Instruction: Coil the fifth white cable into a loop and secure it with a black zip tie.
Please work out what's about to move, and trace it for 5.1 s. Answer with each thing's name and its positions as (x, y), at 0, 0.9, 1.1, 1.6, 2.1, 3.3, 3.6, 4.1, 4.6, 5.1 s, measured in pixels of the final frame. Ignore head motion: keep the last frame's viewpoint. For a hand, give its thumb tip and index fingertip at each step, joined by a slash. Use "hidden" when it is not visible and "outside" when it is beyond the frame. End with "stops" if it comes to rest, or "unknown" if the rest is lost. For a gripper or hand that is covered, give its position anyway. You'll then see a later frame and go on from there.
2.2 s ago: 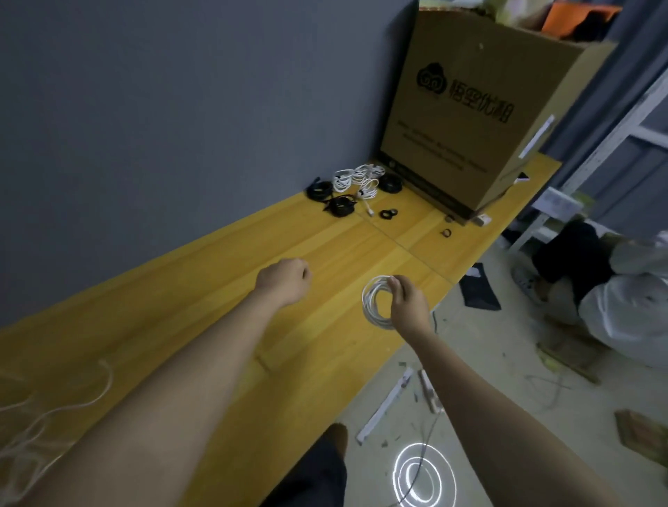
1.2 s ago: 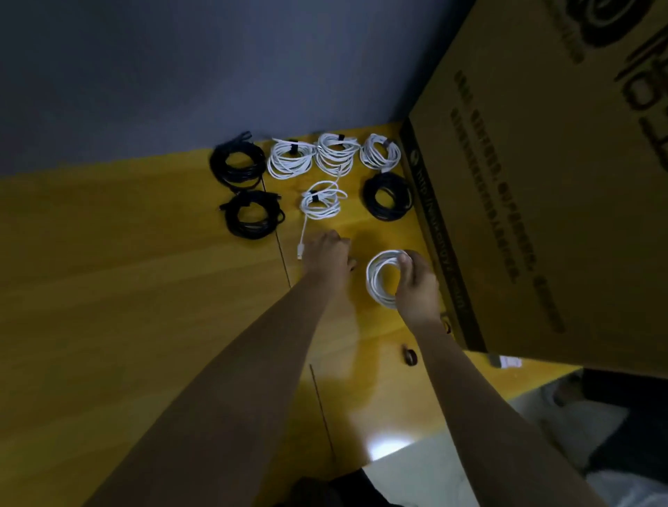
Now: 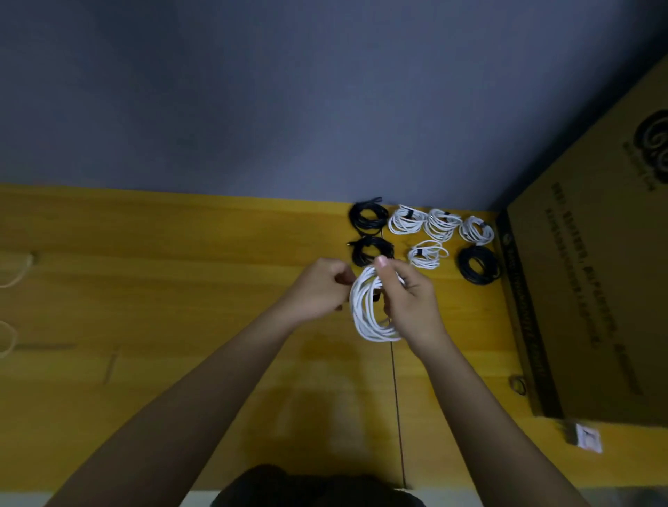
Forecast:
coiled white cable: (374, 305) (323, 348) (334, 351) (345, 342) (337, 340) (325, 325) (328, 315) (326, 311) (334, 304) (330, 315)
black cable tie: (345, 280) (318, 294) (328, 291) (333, 282) (333, 277) (340, 292) (339, 284) (351, 261) (357, 254) (353, 261)
left hand: (354, 290)/(355, 293) (317, 284)/(312, 300) (325, 283)/(320, 294) (314, 282)/(319, 279) (328, 266)/(316, 274) (338, 287)/(358, 278) (336, 278)/(359, 268) (342, 258)/(368, 237) (346, 252)/(369, 236) (341, 264)/(375, 253)
right hand: (377, 261)/(367, 274) (319, 284)/(315, 300) (335, 286)/(324, 303) (350, 278)/(349, 301) (349, 277)/(343, 299) (332, 300)/(343, 283) (340, 291)/(339, 273) (357, 265)/(350, 263) (355, 256)/(353, 257) (348, 267)/(368, 229)

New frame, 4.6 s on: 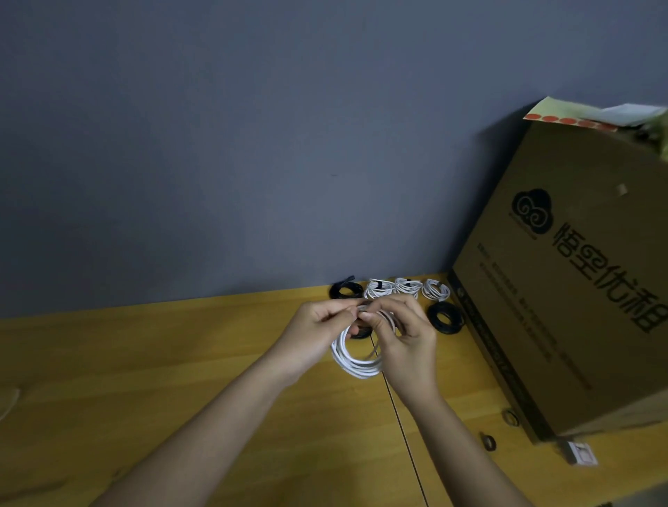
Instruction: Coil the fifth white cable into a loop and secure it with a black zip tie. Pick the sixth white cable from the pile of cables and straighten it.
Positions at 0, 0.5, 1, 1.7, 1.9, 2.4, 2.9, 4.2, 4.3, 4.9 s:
coiled white cable: (359, 344) (359, 352) (352, 352) (351, 359) (353, 359) (356, 358) (388, 355) (459, 344) stops
black cable tie: (362, 310) (361, 316) (360, 320) (364, 324) (362, 320) (370, 327) (401, 325) (456, 347) (456, 347) hidden
left hand: (354, 311)/(367, 297) (354, 319)/(377, 305) (358, 325)/(368, 317) (360, 332)/(365, 327) (363, 330)/(361, 327) (367, 328)/(352, 309) (395, 324)/(386, 322) (219, 398)/(217, 401) (121, 449)/(122, 448) outside
right hand: (363, 311)/(363, 310) (359, 320)/(367, 292) (358, 321)/(367, 300) (369, 312)/(367, 300) (368, 318)/(366, 309) (373, 330)/(384, 286) (410, 329)/(401, 317) (303, 375)/(298, 367) (231, 395)/(226, 385) outside

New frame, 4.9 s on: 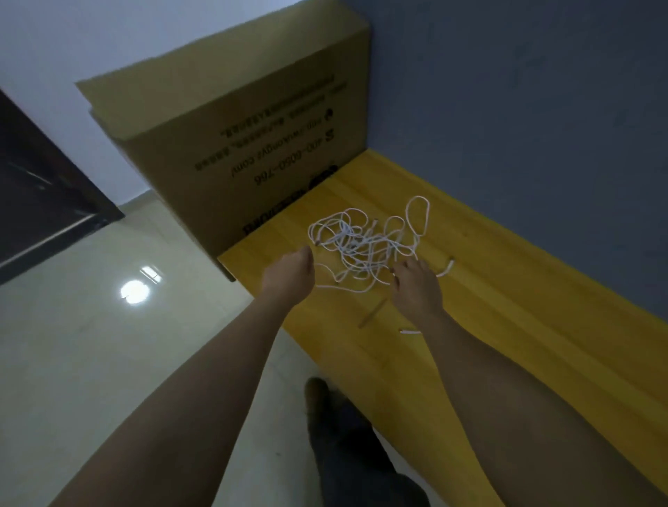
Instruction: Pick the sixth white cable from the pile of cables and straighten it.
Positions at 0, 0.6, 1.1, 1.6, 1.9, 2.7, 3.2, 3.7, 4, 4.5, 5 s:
long white cable: (424, 300) (399, 283) (377, 246) (415, 132) (483, 1) (393, 106) (355, 107) (333, 132) (332, 159) (365, 169) (358, 179)
tangled white cable pile: (355, 246) (355, 246) (355, 246) (326, 220) (325, 206) (330, 210) (315, 202) (311, 209) (329, 220) stops
left hand: (307, 258)/(306, 261) (331, 241)/(327, 246) (377, 231)/(395, 231) (476, 43)/(465, 55) outside outside outside/(335, 17) (341, 9)/(356, 25) (352, 94)/(375, 99) (337, 131)/(328, 156) (355, 117)/(331, 127)
right hand: (395, 273)/(393, 264) (391, 335)/(402, 329) (398, 235)/(389, 237) (501, 36)/(509, 17) outside (372, 188)/(370, 191) (357, 124)/(341, 126) (315, 167)/(317, 165) (302, 203)/(317, 184) (356, 156)/(363, 168) (340, 203)/(347, 199)

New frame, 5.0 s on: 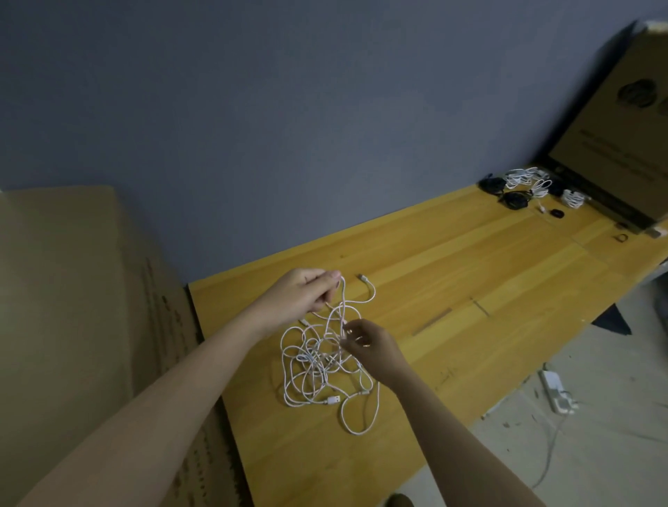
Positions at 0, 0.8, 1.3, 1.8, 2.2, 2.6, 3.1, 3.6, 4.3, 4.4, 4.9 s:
long white cable: (343, 308) (335, 292) (319, 283) (297, 262) (346, 298) (345, 286) (345, 279) (314, 283) (325, 259) (329, 264) (333, 276)
left hand: (339, 272)/(328, 302) (287, 234)/(299, 259) (295, 232)/(305, 255) (301, 250)/(309, 259) (355, 294)/(334, 317) (330, 269)/(330, 292) (304, 247)/(312, 272) (278, 234)/(291, 254) (284, 232)/(298, 252) (298, 238)/(309, 261) (292, 237)/(308, 256)
right hand: (340, 343)/(343, 333) (404, 339)/(401, 328) (331, 321)/(327, 336) (321, 332)/(322, 332) (364, 297)/(356, 284) (363, 301)/(359, 297) (385, 302)/(379, 303) (360, 331)/(350, 330) (364, 302)/(367, 303) (352, 298)/(353, 300) (350, 330)/(348, 325)

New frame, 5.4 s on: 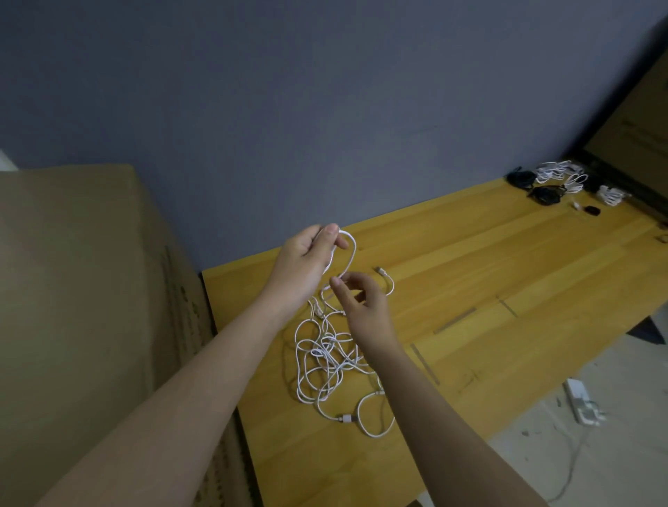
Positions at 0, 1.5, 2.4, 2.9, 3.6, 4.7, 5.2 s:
long white cable: (348, 257) (318, 267) (349, 283) (340, 250) (330, 238) (332, 235) (323, 205)
left hand: (330, 223)/(345, 246) (309, 206)/(316, 224) (365, 300)/(344, 303) (335, 233)/(335, 254) (305, 214)/(316, 237) (311, 219)/(311, 253) (298, 210)/(302, 245)
right hand: (331, 278)/(333, 283) (319, 284)/(320, 301) (396, 295)/(405, 289) (388, 297)/(386, 293) (351, 323)/(356, 332) (385, 266)/(386, 266) (395, 224)/(388, 226)

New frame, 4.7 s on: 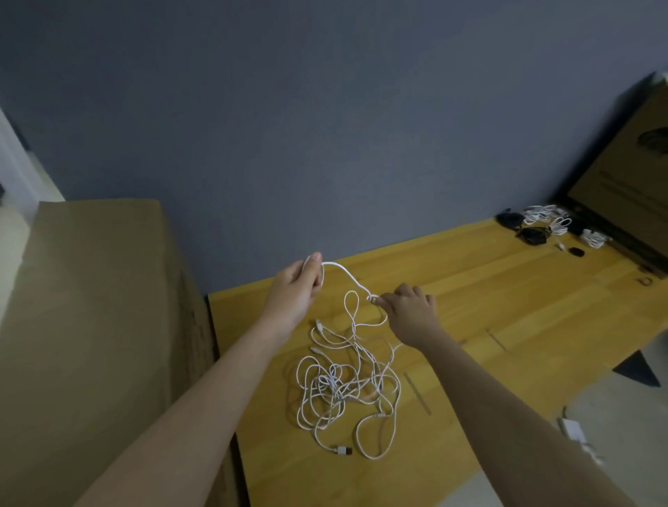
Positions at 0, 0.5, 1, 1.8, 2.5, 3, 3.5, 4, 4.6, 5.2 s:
long white cable: (334, 267) (328, 241) (333, 269) (314, 274) (319, 265) (340, 276) (334, 291) (337, 287) (334, 309) (335, 308)
left hand: (318, 253)/(316, 283) (307, 245)/(309, 275) (320, 249)/(321, 280) (337, 273)/(339, 285) (345, 273)/(344, 269) (347, 278)/(336, 301) (338, 269)/(337, 293) (348, 283)/(352, 301) (370, 324)/(338, 327) (370, 329)/(328, 324)
right hand: (380, 297)/(381, 297) (389, 260)/(384, 261) (376, 260)/(368, 263) (358, 337)/(347, 348) (365, 283)/(361, 297) (391, 235)/(390, 233) (355, 335)/(345, 346) (342, 344)/(340, 345) (381, 325)/(380, 314) (366, 353)/(355, 334)

